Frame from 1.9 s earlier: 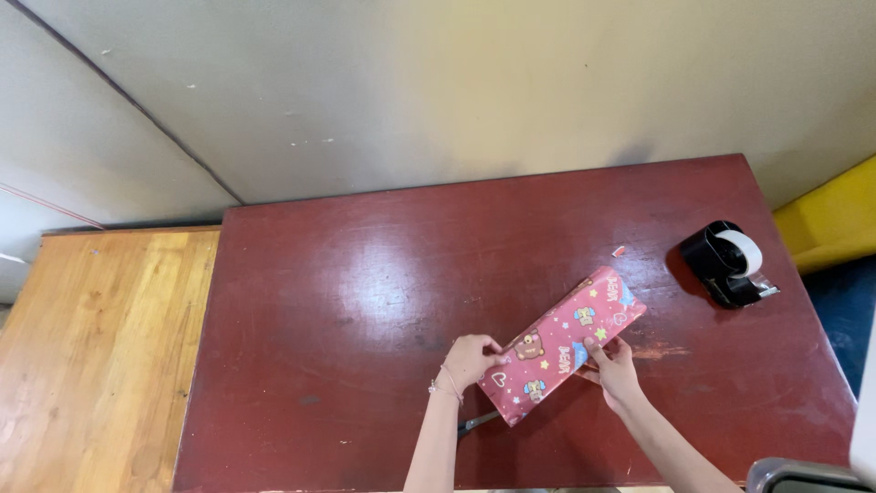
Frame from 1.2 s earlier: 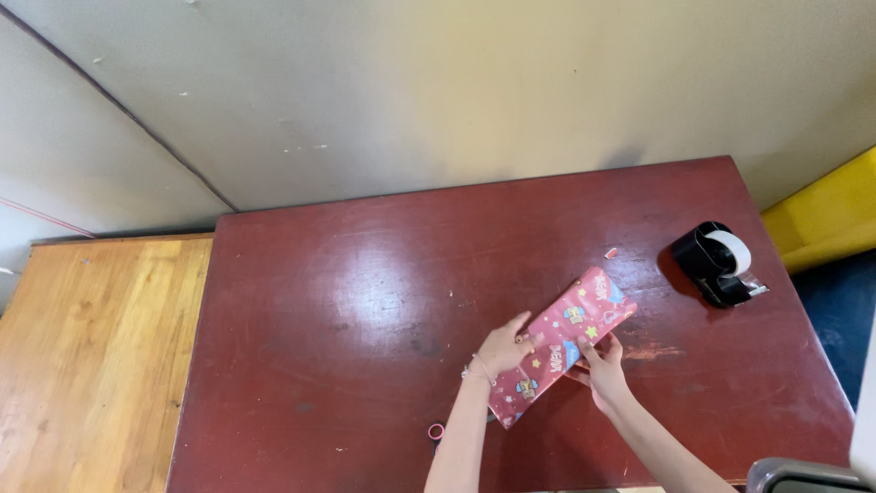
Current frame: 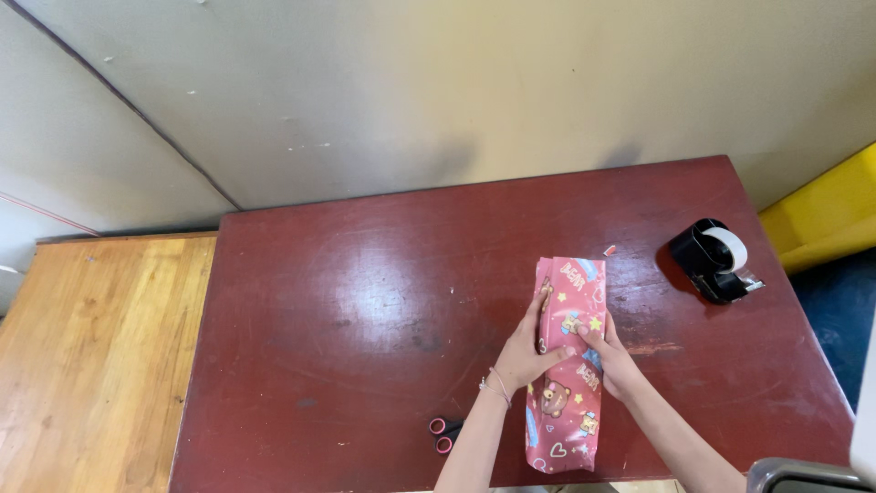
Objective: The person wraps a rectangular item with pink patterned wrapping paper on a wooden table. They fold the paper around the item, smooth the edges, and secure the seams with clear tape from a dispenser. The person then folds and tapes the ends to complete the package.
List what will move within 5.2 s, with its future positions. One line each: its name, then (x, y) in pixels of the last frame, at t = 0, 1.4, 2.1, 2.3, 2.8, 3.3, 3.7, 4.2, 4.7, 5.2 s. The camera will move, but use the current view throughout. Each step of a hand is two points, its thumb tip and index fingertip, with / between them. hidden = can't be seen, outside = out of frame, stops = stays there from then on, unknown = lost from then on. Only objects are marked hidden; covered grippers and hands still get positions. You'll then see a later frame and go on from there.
box wrapped in pink patterned paper: (567, 363) (555, 326) (565, 326) (577, 329) (584, 330) (572, 340) (571, 338) (570, 339) (575, 336) (582, 335)
left hand: (573, 354)/(541, 287) (579, 361)/(565, 293) (568, 361)/(560, 328) (567, 369)/(552, 327) (582, 373)/(564, 322) (582, 357)/(548, 329) (581, 355)/(542, 323) (560, 343)/(547, 325) (578, 361)/(539, 325) (605, 363)/(542, 323)
right hand: (583, 327)/(589, 304) (594, 331)/(592, 310) (600, 387)/(594, 343) (646, 373)/(650, 296) (623, 332)/(609, 307) (595, 337)/(591, 313) (593, 338)/(590, 314) (594, 324)/(586, 311) (629, 340)/(601, 295) (630, 362)/(643, 297)

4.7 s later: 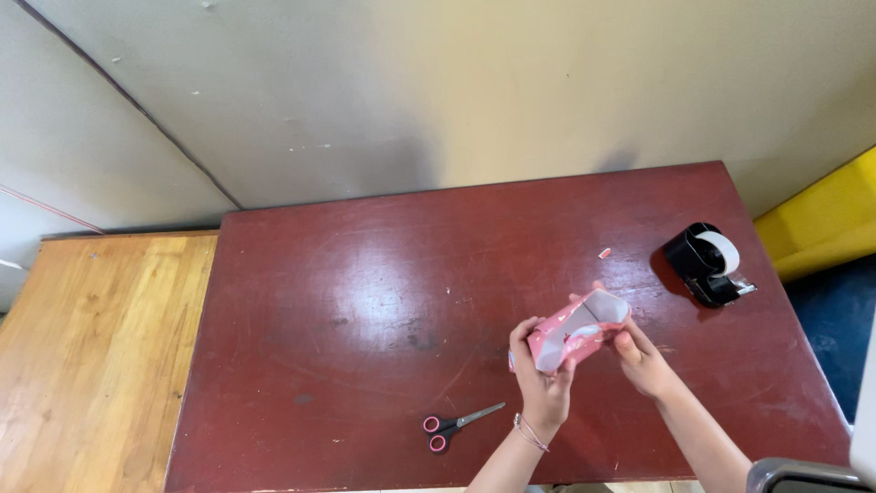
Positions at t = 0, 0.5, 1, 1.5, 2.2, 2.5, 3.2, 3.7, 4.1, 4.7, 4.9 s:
box wrapped in pink patterned paper: (571, 333) (578, 332) (579, 334) (583, 338) (585, 339) (584, 337) (585, 340) stops
left hand: (573, 356)/(536, 322) (601, 360)/(538, 320) (597, 360)/(535, 318) (599, 364)/(541, 321) (604, 366)/(536, 318) (600, 370)/(532, 319) (604, 372)/(557, 347) (562, 355)/(559, 346) (571, 361)/(560, 344) stops
right hand: (624, 338)/(597, 293) (624, 358)/(637, 295) (610, 382)/(617, 357) (600, 391)/(607, 368) (612, 393)/(607, 369) (634, 381)/(613, 375) (657, 327)/(606, 311) (637, 326)/(607, 311) (642, 327)/(605, 316) (623, 392)/(600, 377) (630, 393)/(600, 375)

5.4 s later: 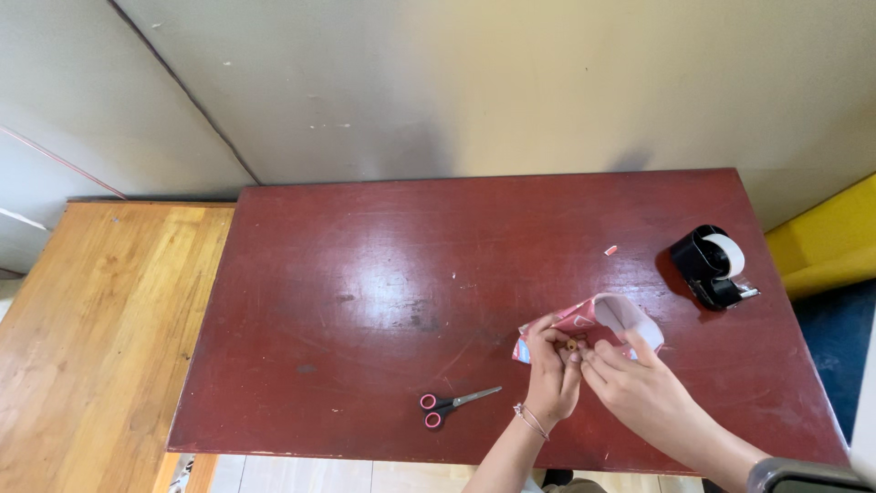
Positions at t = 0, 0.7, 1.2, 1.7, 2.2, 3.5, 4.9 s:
box wrapped in pink patterned paper: (584, 334) (581, 334) (585, 334) (586, 341) (587, 346) (590, 344) (605, 333)
left hand: (574, 352)/(564, 332) (572, 352)/(566, 334) (572, 351)/(564, 334) (575, 355)/(569, 339) (578, 358)/(565, 340) (561, 327)/(557, 324) (589, 334)/(592, 321)
right hand: (607, 382)/(592, 357) (620, 373)/(601, 353) (643, 375)/(617, 352) (603, 332)/(592, 286) (595, 318)/(574, 313) (590, 313)/(584, 308) (631, 302)/(593, 287)

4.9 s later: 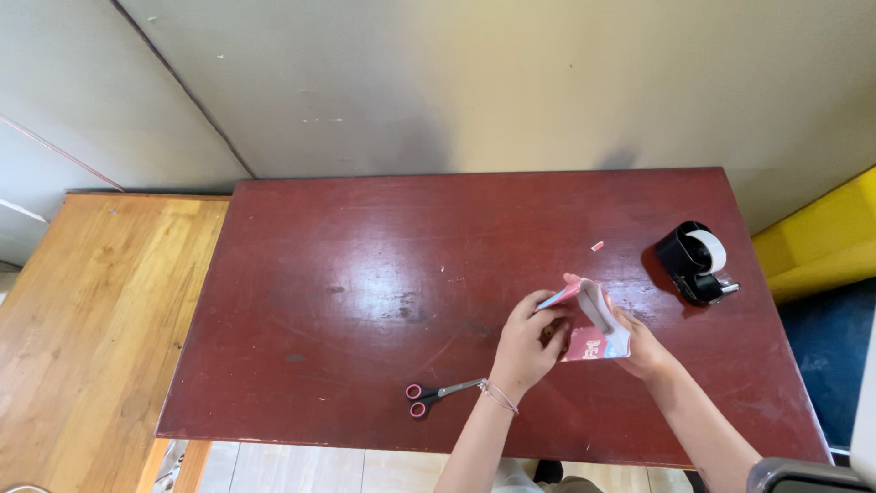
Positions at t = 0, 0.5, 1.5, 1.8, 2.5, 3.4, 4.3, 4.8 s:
left hand: (565, 326)/(568, 313) (559, 325)/(553, 316) (566, 338)/(553, 317) (564, 338)/(552, 321) (564, 336)/(551, 318) (561, 338)/(549, 322) (573, 340)/(562, 323) (544, 307)/(543, 290)
right hand: (608, 295)/(574, 282) (626, 297)/(590, 280) (588, 364)/(586, 348) (597, 365)/(572, 344) (583, 365)/(568, 350) (616, 353)/(603, 340) (553, 362)/(569, 319) (552, 359)/(570, 323)

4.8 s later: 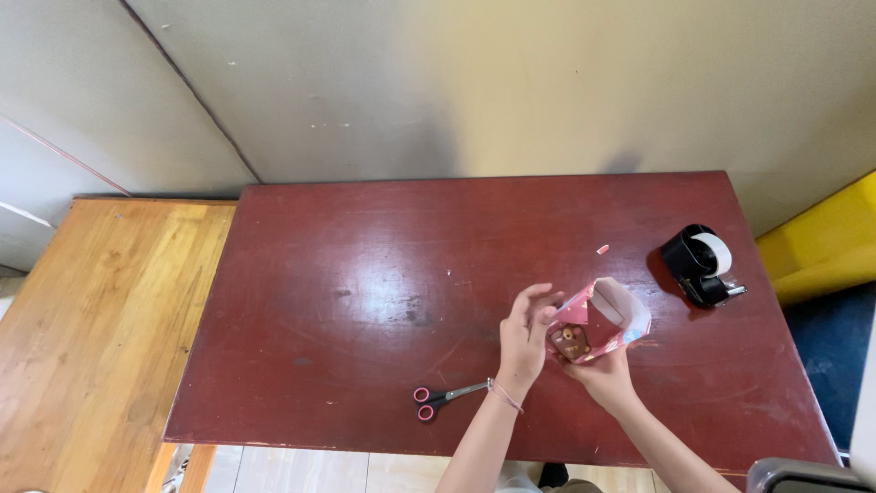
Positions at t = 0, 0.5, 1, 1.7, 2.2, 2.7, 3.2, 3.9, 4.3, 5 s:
box wrapped in pink patterned paper: (593, 325) (594, 325) (594, 326) (600, 326) (598, 330) (599, 315) (585, 302) (578, 311) stops
left hand: (551, 307)/(549, 290) (570, 310)/(569, 293) (558, 315)/(568, 294) (580, 307)/(583, 279) (588, 296)/(597, 276) (609, 352)/(562, 278) (574, 348)/(565, 312) (581, 349)/(570, 300) (571, 353)/(583, 312) (565, 347)/(566, 323)
right hand: (558, 360)/(576, 324) (560, 366)/(577, 329) (558, 365)/(577, 330) (555, 360)/(576, 328) (553, 364)/(567, 342) (558, 353)/(579, 327) (578, 349)/(620, 294) (596, 360)/(601, 301) (600, 357)/(596, 305) (608, 342)/(604, 308)

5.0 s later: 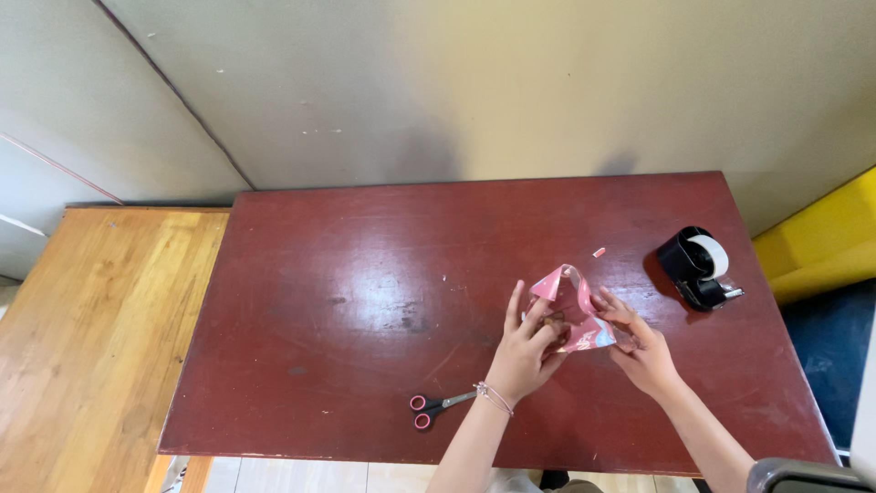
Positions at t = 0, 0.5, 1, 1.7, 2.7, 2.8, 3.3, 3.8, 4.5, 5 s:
box wrapped in pink patterned paper: (571, 314) (563, 313) (565, 314) (558, 359) (540, 368) stops
left hand: (562, 352)/(564, 328) (570, 344)/(571, 336) (567, 315)/(569, 302) (530, 285)/(535, 280) (521, 283)/(521, 285) (521, 284)/(520, 283) (517, 285)/(517, 281) (520, 286)/(517, 278) (513, 300)/(504, 290) (508, 300)/(501, 295)
right hand: (606, 346)/(601, 312) (594, 348)/(606, 322) (584, 318)/(591, 289) (550, 290)/(550, 279) (540, 302)/(537, 301) (539, 302)/(536, 301) (536, 302)/(530, 304) stops

